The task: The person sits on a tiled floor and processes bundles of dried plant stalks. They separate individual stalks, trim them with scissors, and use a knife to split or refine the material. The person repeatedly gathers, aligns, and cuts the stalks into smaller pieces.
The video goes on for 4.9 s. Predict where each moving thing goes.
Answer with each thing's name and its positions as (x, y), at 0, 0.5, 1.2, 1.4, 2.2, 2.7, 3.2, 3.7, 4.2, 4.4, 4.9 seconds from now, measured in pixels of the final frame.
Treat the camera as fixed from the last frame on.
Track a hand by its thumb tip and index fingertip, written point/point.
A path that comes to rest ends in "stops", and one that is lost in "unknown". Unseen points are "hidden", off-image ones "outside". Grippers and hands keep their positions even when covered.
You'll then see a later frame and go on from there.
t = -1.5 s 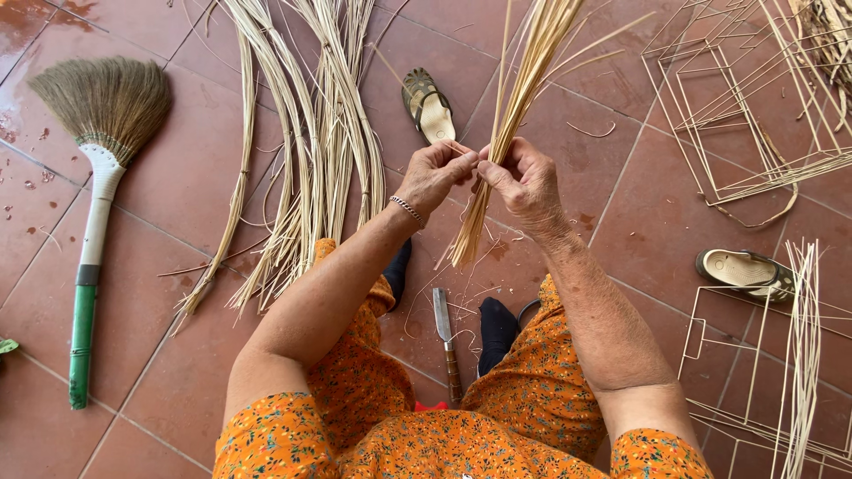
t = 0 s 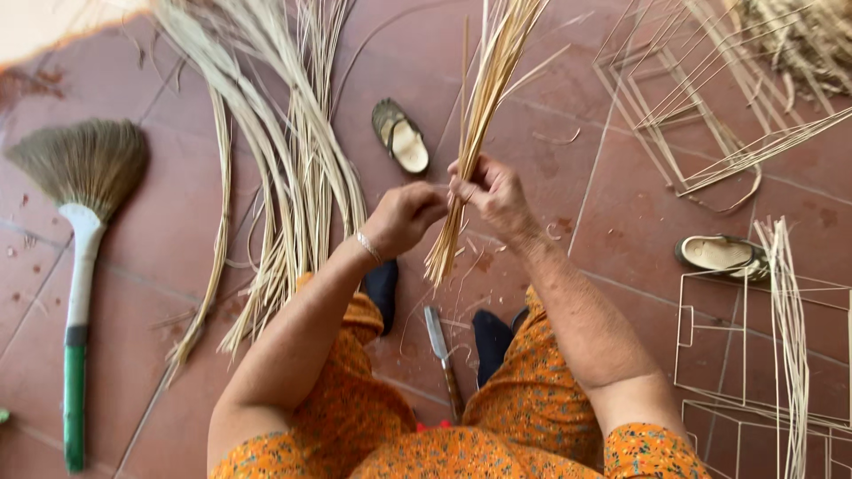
bundle of dried stalks: (481, 120) (461, 167) (457, 177) (453, 177) (454, 172) (451, 174) (461, 170) (469, 185) (397, 149) (397, 154) (382, 147)
black scissors: hidden hidden hidden hidden hidden hidden hidden (578, 290) (578, 290) (569, 301) (545, 296)
left hand: (441, 205)/(440, 204) (428, 191)/(427, 187) (435, 196)/(429, 204) (428, 191)/(416, 197) (441, 216)/(432, 214) (435, 200)/(424, 209) (404, 174)/(404, 182) (457, 209)/(466, 198) (412, 186)/(410, 171) (412, 191)/(417, 178) (409, 189)/(410, 187)
right hand: (455, 181)/(452, 173) (447, 195)/(445, 184) (445, 196)/(440, 184) (441, 198)/(437, 186) (444, 195)/(435, 180) (441, 196)/(435, 177) (459, 181)/(450, 162) (473, 194)/(459, 173) (535, 341)/(538, 338) (518, 352)/(531, 344) (526, 311)/(538, 309)

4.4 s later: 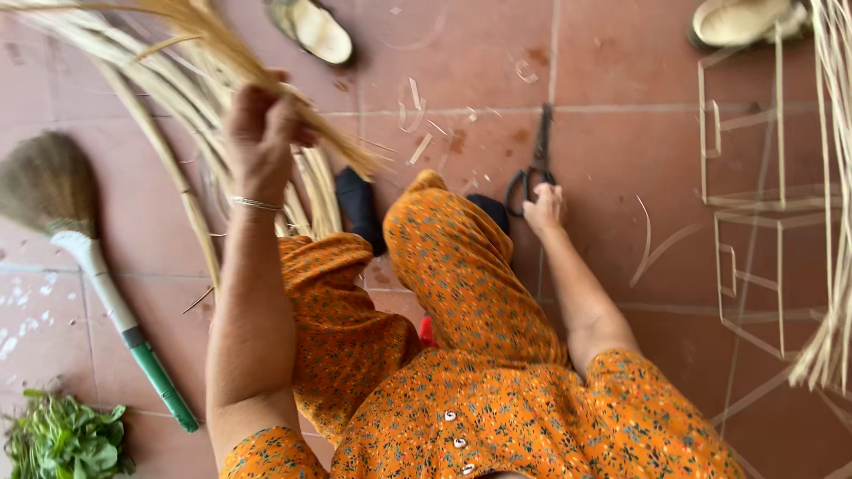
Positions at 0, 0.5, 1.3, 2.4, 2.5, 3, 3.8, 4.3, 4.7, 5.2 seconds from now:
bundle of dried stalks: (233, 56) (201, 58) (225, 29) outside outside outside (412, 23) (411, 30) (388, 33) (368, 32)
black scissors: (539, 165) (482, 201) (133, 344) hidden hidden hidden outside outside (746, 262) (428, 370)
left hand: (287, 98)/(283, 76) (277, 101)/(278, 97) (288, 95)/(283, 98) (289, 108)/(285, 111) (287, 106)/(284, 111) (289, 107)/(285, 113) (290, 113)/(292, 106) (290, 111)/(291, 100) (295, 115)/(291, 112) (304, 108)/(285, 109)
right hand: (526, 203)/(538, 189) (516, 163)/(531, 153) (378, 178)/(363, 132) (548, 172)/(521, 101) (553, 174)/(530, 101) (617, 168)/(597, 87) (612, 132)/(661, 58) (656, 121)/(662, 56) (658, 140)/(643, 79) (540, 168)/(541, 110)

